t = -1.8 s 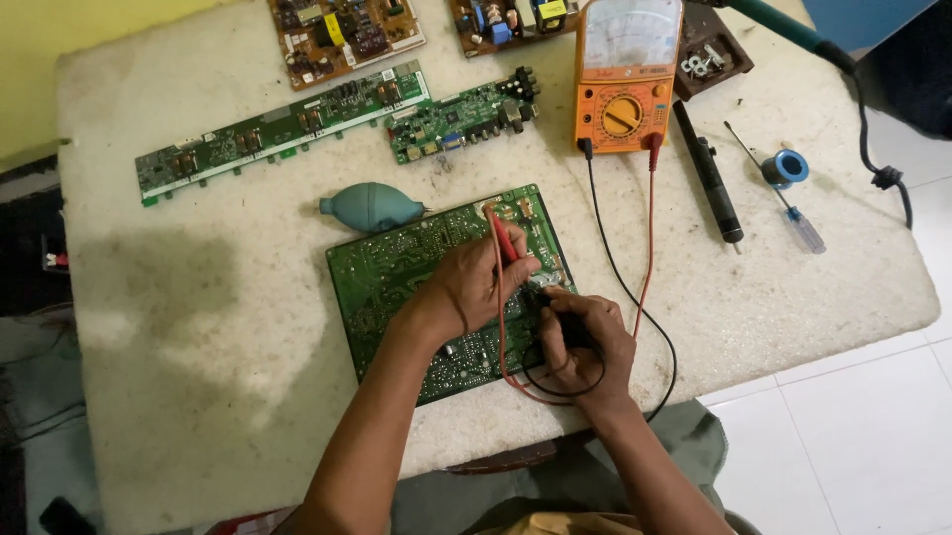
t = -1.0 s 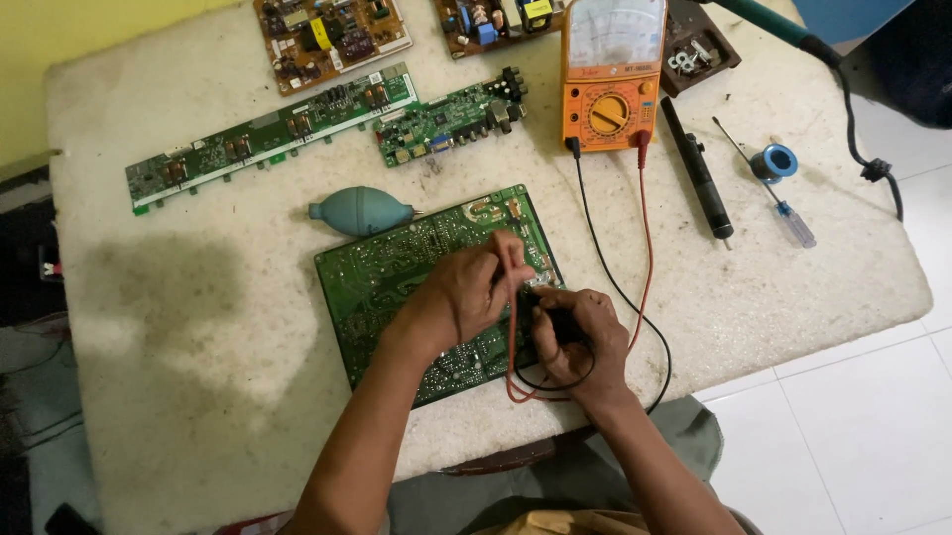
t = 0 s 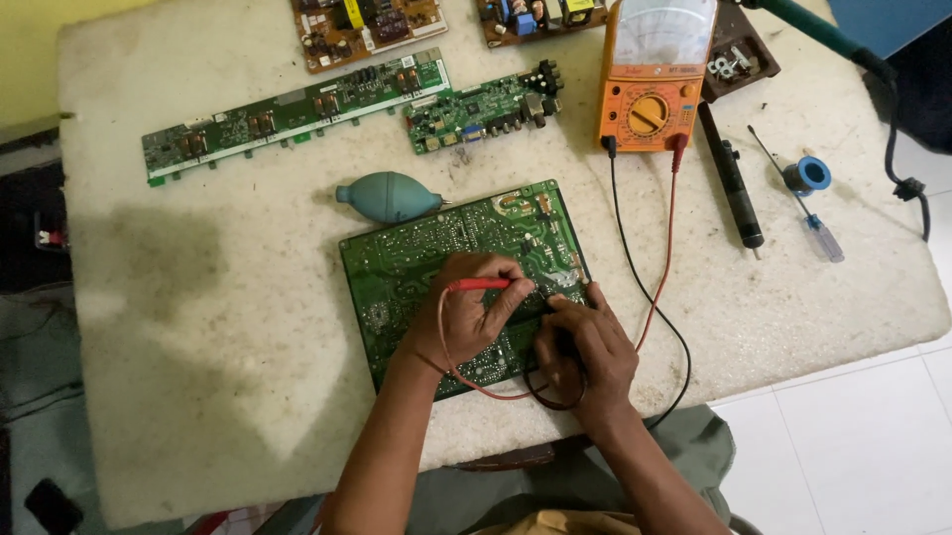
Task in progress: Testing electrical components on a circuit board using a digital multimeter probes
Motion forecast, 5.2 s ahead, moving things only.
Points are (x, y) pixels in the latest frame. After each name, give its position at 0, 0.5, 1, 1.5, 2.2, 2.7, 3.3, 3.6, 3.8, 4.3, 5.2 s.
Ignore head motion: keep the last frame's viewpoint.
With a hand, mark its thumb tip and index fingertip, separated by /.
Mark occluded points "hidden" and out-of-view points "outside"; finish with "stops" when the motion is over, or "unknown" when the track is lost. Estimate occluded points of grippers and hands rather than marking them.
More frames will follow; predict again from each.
red multimeter probe: (482, 284) (483, 282) (481, 283) (479, 283) (485, 285) (487, 283) (488, 284) (485, 283) (473, 275) (506, 233) (521, 237)
black multimeter probe: (564, 339) (560, 336) (561, 336) (611, 274) (577, 243) (570, 240) (564, 244) (564, 246) (597, 241) (597, 318) (593, 325)
left hand: (530, 277)/(523, 289) (529, 278)/(522, 289) (527, 279)/(520, 292) (523, 280)/(516, 292) (526, 287)/(522, 286) (527, 284)/(524, 284) (527, 285)/(525, 283) (528, 282)/(525, 285) (524, 278)/(519, 286) (559, 239)/(552, 232) (557, 246)/(550, 256)
right hand: (543, 324)/(550, 325) (541, 325)/(547, 324) (542, 323)/(546, 324) (571, 284)/(589, 264) (555, 271)/(566, 237) (552, 271)/(554, 240) (549, 277)/(543, 244) (548, 278)/(544, 246) (567, 264)/(580, 240) (571, 316)/(579, 306) (571, 315)/(574, 315)

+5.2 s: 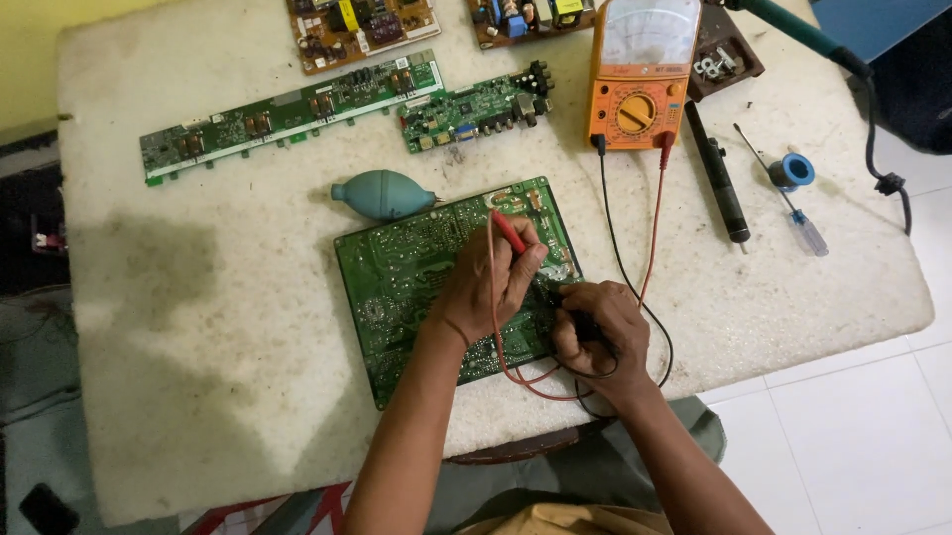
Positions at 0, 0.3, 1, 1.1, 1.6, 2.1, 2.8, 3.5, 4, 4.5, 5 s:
red multimeter probe: (509, 233) (508, 229) (509, 226) (509, 226) (507, 228) (511, 229) (514, 229) (529, 377) (526, 368) (527, 348) (535, 360)
black multimeter probe: (580, 320) (579, 318) (580, 317) (580, 317) (582, 318) (582, 319) (583, 319) (610, 285) stops
left hand: (544, 242)/(537, 252) (543, 242)/(538, 244) (543, 242)/(539, 243) (544, 242)/(539, 244) (546, 244)/(541, 248) (549, 245)/(541, 245) (553, 248)/(544, 254) (548, 324)/(549, 312) (546, 322)/(540, 311) (546, 323)/(542, 304) (549, 325)/(549, 316)
right hand: (559, 310)/(562, 310) (560, 308)/(561, 308) (560, 308)/(561, 308) (561, 310)/(561, 308) (563, 310)/(563, 308) (563, 311)/(564, 311) (563, 309)/(562, 309) (580, 288)/(593, 278) (588, 289)/(597, 284) stops

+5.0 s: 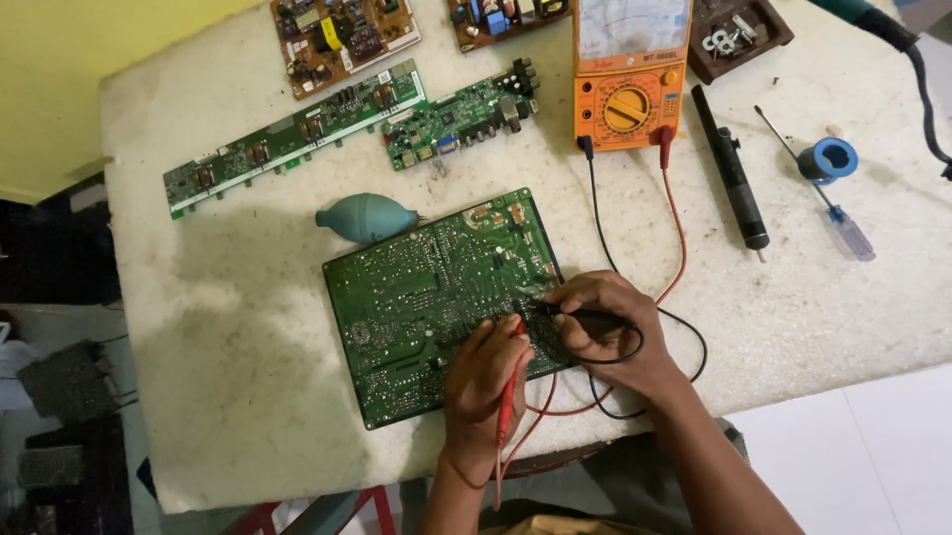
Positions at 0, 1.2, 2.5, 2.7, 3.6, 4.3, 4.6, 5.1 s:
red multimeter probe: (509, 386) (519, 389) (516, 388) (516, 387) (451, 380) (410, 355) (446, 347) (447, 343)
black multimeter probe: (585, 315) (582, 315) (578, 315) (578, 315) (639, 292) (595, 344) (569, 349) (566, 344)
left hand: (528, 347)/(522, 341) (531, 349)/(531, 344) (527, 349)/(528, 346) (526, 349)/(529, 347) (482, 355)/(479, 336) (457, 339)/(449, 324) (492, 336)/(489, 321) (489, 333)/(489, 319)
right hand: (557, 319)/(564, 316) (557, 319)/(559, 314) (554, 320)/(558, 313) (555, 317)/(559, 312) (614, 292)/(629, 284) (566, 339)/(584, 338) (543, 340)/(553, 336) (543, 333)/(551, 332)

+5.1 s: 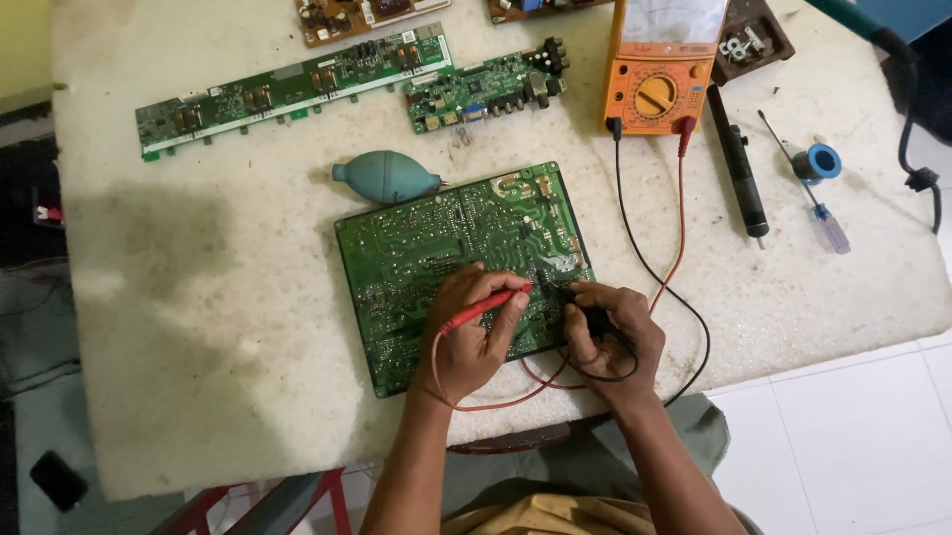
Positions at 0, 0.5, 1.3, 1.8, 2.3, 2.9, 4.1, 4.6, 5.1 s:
red multimeter probe: (482, 308) (484, 310) (481, 311) (480, 310) (482, 311) (483, 308) (444, 302) (468, 287) (468, 286)
black multimeter probe: (593, 315) (592, 314) (593, 315) (593, 317) (593, 316) (593, 316) (637, 292) (614, 306) (606, 311)
left hand: (527, 298)/(525, 285) (529, 297)/(527, 285) (529, 298)/(527, 286) (527, 299)/(526, 288) (528, 298)/(527, 288) (530, 299)/(528, 288) (479, 275)/(473, 251) (508, 267)/(509, 252) (504, 267)/(506, 250)
right hand: (570, 304)/(579, 304) (568, 302)/(576, 301) (567, 302)/(575, 302) (568, 304)/(578, 307) (566, 304)/(577, 305) (569, 304)/(578, 308) (635, 283)/(612, 250) (594, 299)/(590, 278) (585, 303)/(587, 292)

